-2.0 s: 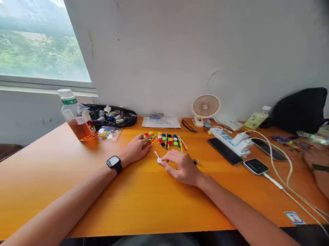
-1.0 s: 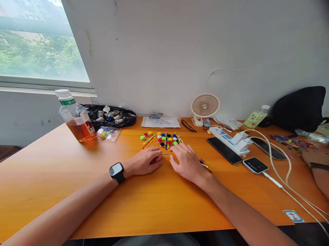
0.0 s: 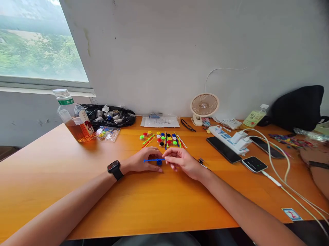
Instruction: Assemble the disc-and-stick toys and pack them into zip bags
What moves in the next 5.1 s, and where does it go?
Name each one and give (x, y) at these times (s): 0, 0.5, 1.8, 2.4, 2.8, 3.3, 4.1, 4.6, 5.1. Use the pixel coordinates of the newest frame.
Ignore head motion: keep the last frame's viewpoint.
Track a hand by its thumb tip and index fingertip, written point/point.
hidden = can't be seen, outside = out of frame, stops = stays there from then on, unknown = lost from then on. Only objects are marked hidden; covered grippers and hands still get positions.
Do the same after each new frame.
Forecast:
blue arrow stick: (153, 161) (160, 157) (159, 159) stops
left hand: (164, 172)/(164, 164) (162, 163)/(162, 156) (158, 150)/(161, 147) (156, 146)/(161, 144) (139, 139)/(147, 134) (150, 145)/(152, 135) (146, 141)/(146, 140) (145, 141)/(147, 142) (145, 141)/(146, 143)
right hand: (165, 159)/(164, 158) (164, 158)/(167, 155) (169, 145)/(166, 144) (172, 142)/(170, 150) (175, 141)/(175, 152) (172, 144)/(172, 155) (169, 148)/(170, 158) (168, 149)/(169, 159) (166, 154)/(169, 164)

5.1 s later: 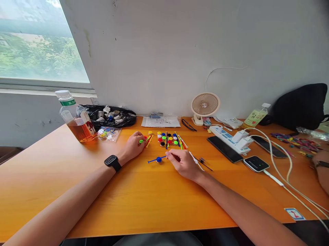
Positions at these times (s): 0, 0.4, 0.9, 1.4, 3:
blue arrow stick: (158, 159) (158, 159) (157, 164) hidden (199, 159)
green arrow stick: (147, 139) (147, 137) (155, 136) (160, 149) (158, 169)
green disc: (141, 141) (140, 139) (147, 141) (154, 150) (161, 157)
left hand: (145, 141)/(147, 143) (144, 137)/(146, 139) (151, 141)/(153, 142) (158, 151)/(159, 153) unknown
right hand: (167, 153)/(170, 163) (167, 153)/(170, 161) (156, 175)/(154, 169) (167, 159)/(180, 167) (165, 169)/(166, 172)

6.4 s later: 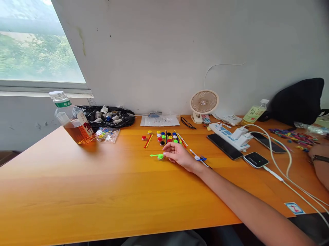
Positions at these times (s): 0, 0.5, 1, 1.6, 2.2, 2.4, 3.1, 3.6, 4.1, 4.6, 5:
red disc: (143, 137) (143, 137) (143, 137) (143, 137) (143, 137) (143, 137) hidden hidden hidden (141, 144) (138, 145)
right hand: (161, 154)/(164, 151) (162, 154)/(164, 151) (161, 154)/(164, 152) (161, 154)/(164, 153) (162, 154)/(164, 153) (163, 154)/(164, 153) (171, 142)/(171, 151) (171, 143)/(172, 152) (173, 142)/(174, 151) (172, 143)/(173, 152) (170, 145)/(172, 153)

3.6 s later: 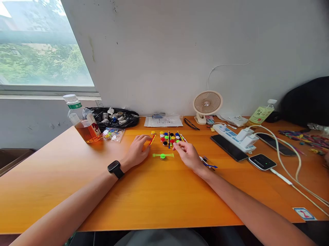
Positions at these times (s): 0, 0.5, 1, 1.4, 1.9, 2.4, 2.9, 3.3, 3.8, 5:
red arrow stick: (152, 140) (152, 140) (152, 140) (151, 141) (149, 142) (145, 139) (144, 141) (145, 144) (146, 145) (156, 151)
red disc: hidden hidden (145, 144) (142, 145) (141, 145) (142, 144) (142, 145) (143, 147) (144, 149) (164, 157)
left hand: (150, 145)/(153, 141) (148, 147)/(152, 139) (149, 146)/(151, 142) (146, 144)/(150, 141) (146, 143)/(148, 146) (145, 143)/(147, 146) (144, 143)/(148, 141) (145, 145)/(148, 144) (146, 146)/(150, 146) (153, 151)/(155, 151)
right hand: (173, 143)/(174, 151) (175, 142)/(176, 151) (174, 143)/(175, 151) (172, 144)/(174, 153) (172, 146)/(174, 155) (171, 147)/(174, 156) (170, 148)/(174, 157) (169, 150)/(173, 158) (164, 162)/(161, 156) (178, 148)/(188, 156)

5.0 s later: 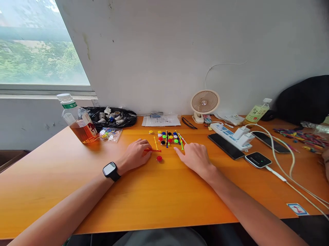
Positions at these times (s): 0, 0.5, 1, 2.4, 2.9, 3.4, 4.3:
red arrow stick: (154, 150) (153, 147) (159, 151) (161, 153) stops
left hand: (150, 151)/(153, 151) (149, 150)/(150, 152) (158, 153)/(161, 154) (157, 154)/(160, 155) (157, 155)/(160, 156) (156, 154)/(163, 155) (156, 148)/(158, 146)
right hand: (176, 148)/(186, 155) (162, 168)/(156, 162) (168, 150)/(168, 144) (167, 151)/(167, 151) (167, 151)/(168, 151) (167, 151)/(167, 152) (167, 148)/(166, 145)

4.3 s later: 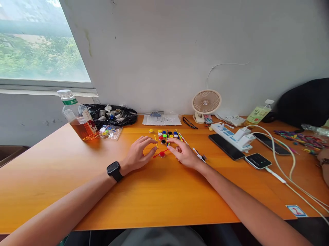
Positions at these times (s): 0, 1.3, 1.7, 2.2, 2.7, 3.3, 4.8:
yellow arrow stick: (156, 141) (153, 144) (147, 144) (141, 142) (145, 140) (145, 141) (144, 134)
left hand: (156, 147)/(158, 145) (150, 147)/(157, 147) (146, 143)/(149, 144) (142, 144)/(142, 141) (140, 140)/(139, 143) (140, 140)/(141, 140) (141, 140)/(148, 137)
right hand: (167, 147)/(167, 144) (170, 145)/(174, 155) (169, 146)/(174, 156) (169, 146)/(175, 156) (169, 147)/(175, 157) (168, 149)/(175, 158) (166, 152)/(172, 161)

